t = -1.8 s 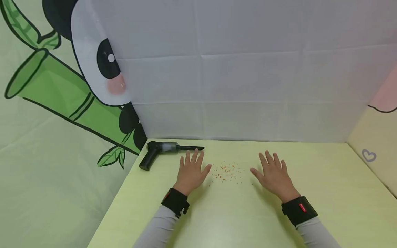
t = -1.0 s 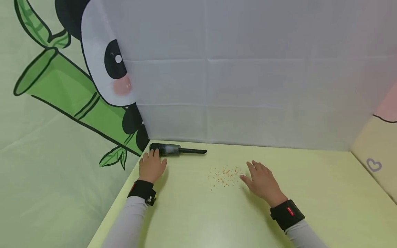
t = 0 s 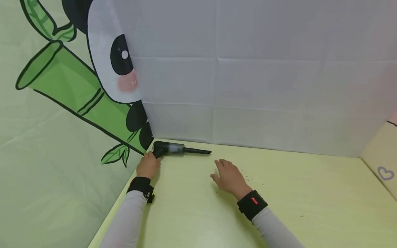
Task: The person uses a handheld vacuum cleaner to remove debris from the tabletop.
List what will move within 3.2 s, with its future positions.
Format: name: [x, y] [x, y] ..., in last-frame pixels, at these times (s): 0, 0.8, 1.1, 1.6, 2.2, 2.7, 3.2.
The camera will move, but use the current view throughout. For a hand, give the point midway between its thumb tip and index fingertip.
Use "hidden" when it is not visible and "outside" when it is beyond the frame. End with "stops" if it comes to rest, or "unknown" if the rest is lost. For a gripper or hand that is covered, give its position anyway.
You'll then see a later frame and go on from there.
black handheld vacuum cleaner: [169, 148] [199, 148] [216, 155] [224, 159] [233, 158] [236, 146] [262, 166]
left hand: [151, 158] [175, 158] [189, 162] [197, 167] [206, 168] [220, 165] [256, 193]
right hand: [208, 168] [210, 157] [216, 159] [222, 161] [230, 159] [228, 164] [254, 175]

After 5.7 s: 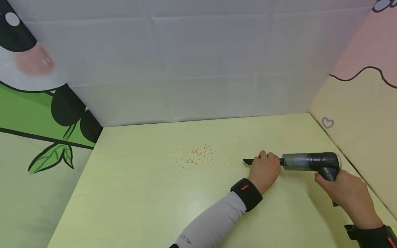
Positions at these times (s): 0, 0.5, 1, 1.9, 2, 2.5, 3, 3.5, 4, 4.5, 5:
black handheld vacuum cleaner: [309, 162] [301, 163] [289, 161] [288, 159] [287, 158] [286, 159] [286, 153] [276, 144] [270, 143] [271, 148] [272, 156]
left hand: [266, 162] [260, 162] [251, 161] [249, 157] [248, 157] [247, 160] [249, 153] [241, 146] [236, 145] [235, 151] [236, 158]
right hand: [316, 183] [307, 182] [295, 180] [294, 179] [293, 178] [293, 179] [292, 173] [282, 161] [276, 160] [277, 166] [280, 173]

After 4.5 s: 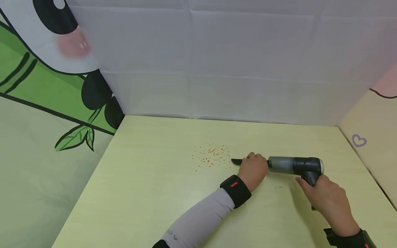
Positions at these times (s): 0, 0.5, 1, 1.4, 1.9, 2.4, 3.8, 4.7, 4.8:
black handheld vacuum cleaner: [293, 165] [294, 174] [294, 176] [296, 175] [294, 170] [293, 165] [291, 155] stops
left hand: [253, 161] [252, 169] [252, 170] [254, 169] [252, 165] [253, 161] [251, 153] stops
right hand: [298, 186] [301, 195] [301, 197] [303, 196] [300, 190] [298, 185] [294, 174] stops

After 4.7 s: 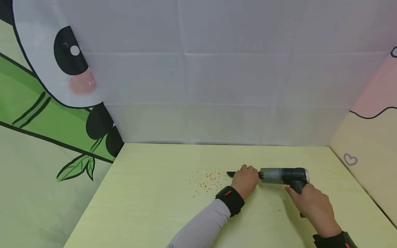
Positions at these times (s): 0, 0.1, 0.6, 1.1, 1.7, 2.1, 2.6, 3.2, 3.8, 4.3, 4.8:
black handheld vacuum cleaner: [282, 176] [282, 176] [282, 176] [282, 178] [284, 180] [284, 181] [283, 183] [283, 186] [282, 190] [282, 192] [284, 175]
left hand: [246, 174] [246, 174] [246, 175] [246, 176] [247, 178] [246, 179] [246, 180] [246, 182] [245, 189] [245, 190] [250, 175]
right hand: [287, 193] [287, 193] [287, 194] [288, 196] [289, 199] [289, 200] [289, 201] [288, 205] [289, 210] [289, 212] [290, 193]

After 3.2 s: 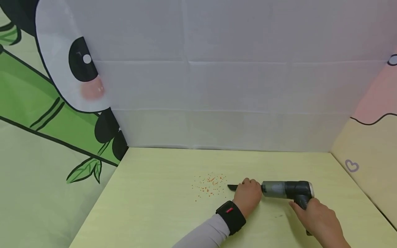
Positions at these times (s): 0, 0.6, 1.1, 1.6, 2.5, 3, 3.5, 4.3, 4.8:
black handheld vacuum cleaner: [285, 189] [284, 194] [284, 196] [286, 179] [284, 171] [284, 174] [283, 180] [284, 190] [284, 187]
left hand: [248, 186] [247, 193] [248, 193] [252, 179] [250, 171] [249, 174] [248, 181] [246, 190] [247, 186]
right hand: [290, 209] [291, 213] [291, 216] [292, 197] [291, 187] [290, 191] [290, 199] [290, 209] [289, 207]

